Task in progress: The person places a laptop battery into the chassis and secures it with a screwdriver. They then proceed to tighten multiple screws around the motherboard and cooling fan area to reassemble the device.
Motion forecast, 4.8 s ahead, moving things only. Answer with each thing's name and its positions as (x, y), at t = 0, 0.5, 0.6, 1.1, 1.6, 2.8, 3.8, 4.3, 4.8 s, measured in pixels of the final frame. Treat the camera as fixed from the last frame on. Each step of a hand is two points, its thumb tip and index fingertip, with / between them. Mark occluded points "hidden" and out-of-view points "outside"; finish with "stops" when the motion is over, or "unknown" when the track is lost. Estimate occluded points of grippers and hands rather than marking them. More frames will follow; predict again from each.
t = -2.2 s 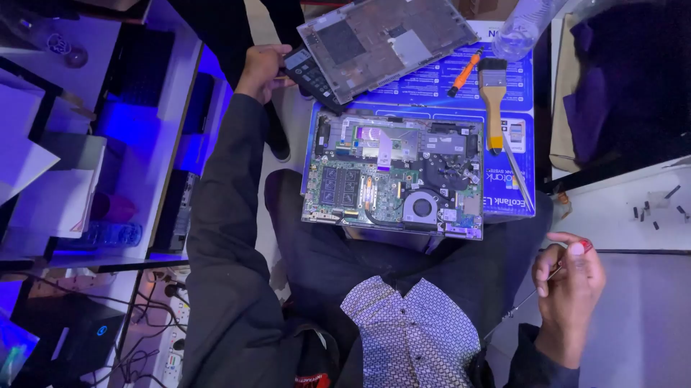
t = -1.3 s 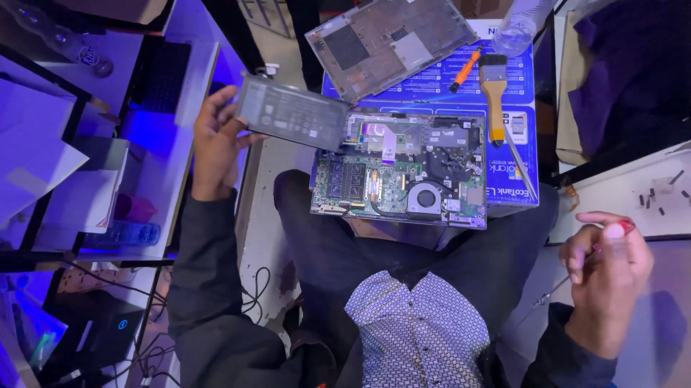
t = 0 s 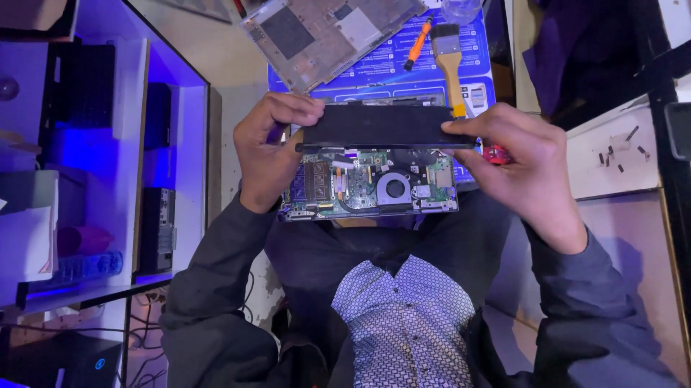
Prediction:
black Dell laptop battery: (387, 126) (389, 115) (387, 118) (331, 142) (327, 253) (404, 252) (405, 235) (376, 175) (373, 122)
long red-handled screwdriver: (494, 155) (509, 154) (506, 153) (489, 193) (457, 279) (441, 258) (499, 244) (495, 233) (536, 224)
left hand: (322, 132)/(306, 126) (317, 131)/(307, 142) (316, 130)/(305, 140) (282, 110)/(282, 90) (309, 176)/(318, 167) (345, 233)/(377, 225) (389, 259)/(401, 244) (360, 209)/(370, 138) (361, 155)/(370, 99)
right hand: (457, 158)/(452, 129) (452, 151)/(455, 122) (449, 154)/(451, 126) (450, 201)/(437, 174) (447, 290)/(396, 250) (416, 262)/(411, 252) (465, 236)/(451, 222) (460, 222)/(443, 194) (524, 203)/(498, 199)

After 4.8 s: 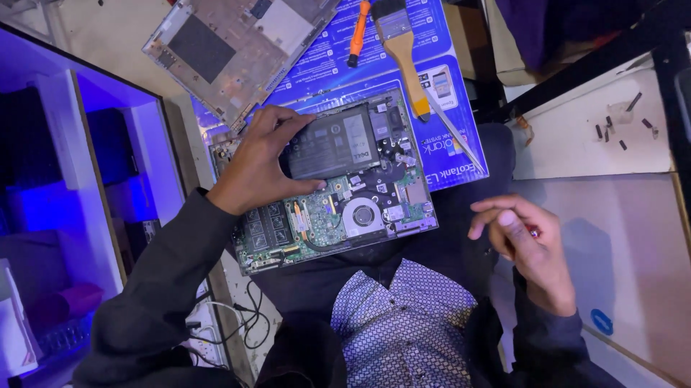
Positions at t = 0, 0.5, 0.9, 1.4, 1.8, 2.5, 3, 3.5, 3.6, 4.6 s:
black Dell laptop battery: (322, 145) (324, 148) (324, 148) (308, 141) (314, 152) (325, 157) (309, 164) (320, 174) (317, 168) (297, 147)
long red-handled screwdriver: (524, 235) (516, 226) (518, 226) (519, 224) (513, 224) (502, 220) (480, 209) (418, 189) (398, 173) (354, 147)
left hand: (317, 185)/(312, 119) (319, 187)/(319, 117) (321, 187)/(317, 116) (305, 178)/(296, 110) (311, 190)/(305, 123) (323, 194)/(311, 134) (273, 209)/(262, 146) (282, 209)/(265, 154) (282, 205)/(263, 155) (182, 187)/(169, 134)
right hand: (506, 213)/(479, 206) (505, 199)/(482, 196) (508, 198)/(486, 194) (510, 196)/(488, 193) (508, 194)/(487, 191) (502, 185)/(482, 181) (461, 185)/(446, 174) (382, 198)/(379, 168) (361, 191)/(360, 154) (322, 189)/(306, 136)

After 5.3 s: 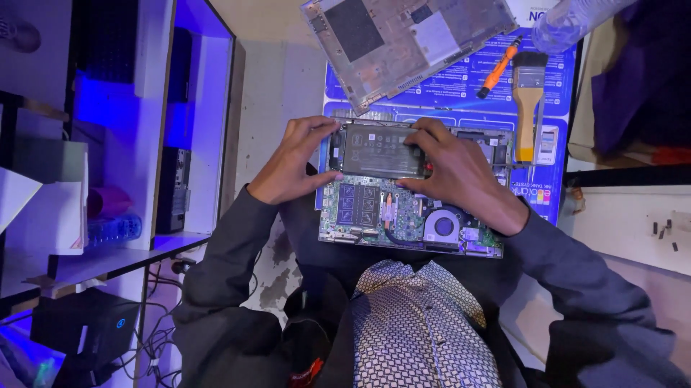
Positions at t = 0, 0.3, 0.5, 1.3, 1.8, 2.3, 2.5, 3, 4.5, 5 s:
long red-handled screwdriver: (459, 167) (470, 169) (467, 167) (599, 257) (608, 281) (598, 236) (580, 225) (584, 193) (509, 218) (513, 214)
left hand: (340, 178)/(339, 124) (335, 177)/(336, 127) (335, 175)/(337, 126) (353, 175)/(360, 128) (380, 181)/(392, 135) (382, 179)/(395, 132) (379, 178)/(396, 131) (383, 174)/(397, 128) (426, 217)/(423, 203) (433, 228)/(435, 209)
right hand: (406, 184)/(411, 142) (407, 184)/(411, 147) (407, 183)/(409, 148) (564, 260)/(544, 212) outside/(634, 239) (682, 258)/(649, 237) (673, 249)/(633, 231) (680, 229)/(656, 214) (570, 227)/(571, 223) (576, 212)/(568, 206)

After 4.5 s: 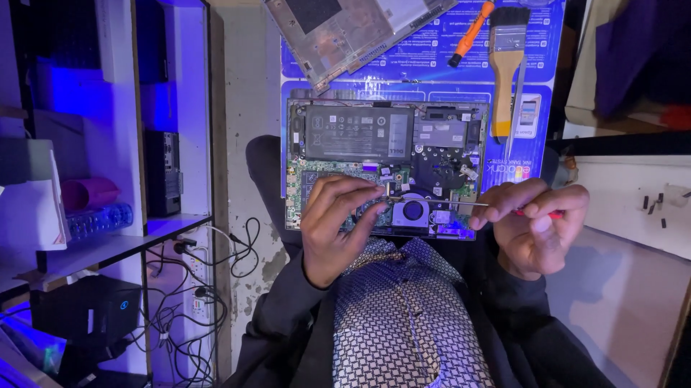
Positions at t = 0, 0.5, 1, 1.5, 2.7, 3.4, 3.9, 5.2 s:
long red-handled screwdriver: (475, 205) (479, 200) (479, 203) (480, 210) (511, 212) (512, 214) (511, 225) (537, 166)
left hand: (387, 206)/(382, 192) (397, 216)/(396, 197) (398, 225)/(397, 207) (396, 221)/(393, 208) (369, 201)/(369, 190) (374, 196)/(375, 186) (372, 195)/(378, 186) (338, 187)/(330, 159)
right hand: (539, 215)/(541, 211) (546, 199)/(541, 190) (541, 207)/(539, 193) (537, 222)/(543, 208) (617, 244)/(617, 220) (610, 252)/(576, 217) (584, 269)/(554, 236) (651, 196)/(593, 171)

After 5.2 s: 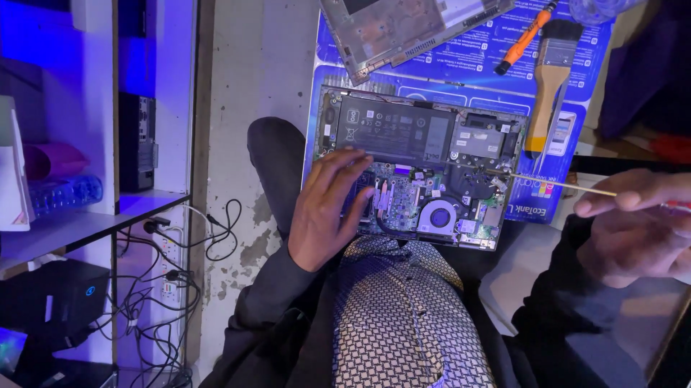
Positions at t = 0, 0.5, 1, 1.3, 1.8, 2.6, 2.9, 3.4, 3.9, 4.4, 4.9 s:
long red-handled screwdriver: (578, 188) (578, 126) (623, 201) (600, 181) (578, 199) (597, 224) (595, 201) (589, 156) (586, 150) (584, 149) (581, 120)
left hand: (372, 190)/(368, 160) (363, 189)/(362, 143) (381, 168)/(399, 133) (402, 149)/(431, 116) (402, 164)/(430, 135) (392, 145)/(422, 132) (405, 161)/(439, 140) (413, 165)/(440, 145) (410, 171)/(445, 144) (416, 171)/(443, 146) (419, 170)/(444, 144)
right hand: outside/(632, 199) (673, 138)/(606, 134) outside outside/(652, 199) (674, 251)/(631, 222) (643, 269)/(636, 250) (689, 260)/(644, 236) (658, 202)/(634, 187) (646, 198)/(634, 184) (652, 194)/(639, 177) (640, 143)/(623, 126)

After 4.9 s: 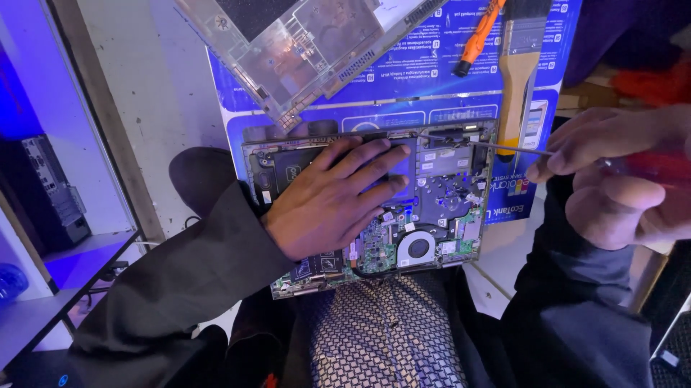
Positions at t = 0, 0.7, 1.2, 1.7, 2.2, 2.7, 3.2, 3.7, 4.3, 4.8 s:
long red-handled screwdriver: (561, 157) (570, 177) (567, 189) (548, 181) (562, 190) (559, 188) (572, 174) (588, 166) (594, 218) (610, 194)
left hand: (379, 210)/(401, 176) (379, 210)/(401, 176) (380, 212)/(400, 183) (378, 209)/(401, 178) (378, 210)/(399, 181) (371, 211)/(403, 177) (374, 211)/(403, 177) (376, 211)/(402, 178) (386, 204)/(396, 191) (376, 153)/(396, 130)
right hand: (639, 199)/(614, 165) (635, 212)/(624, 182) (599, 208)/(580, 204) (600, 208)/(549, 177) (607, 227)/(573, 206) (626, 230)/(578, 207) (603, 187)/(598, 171) (600, 173)/(624, 152) outside outside

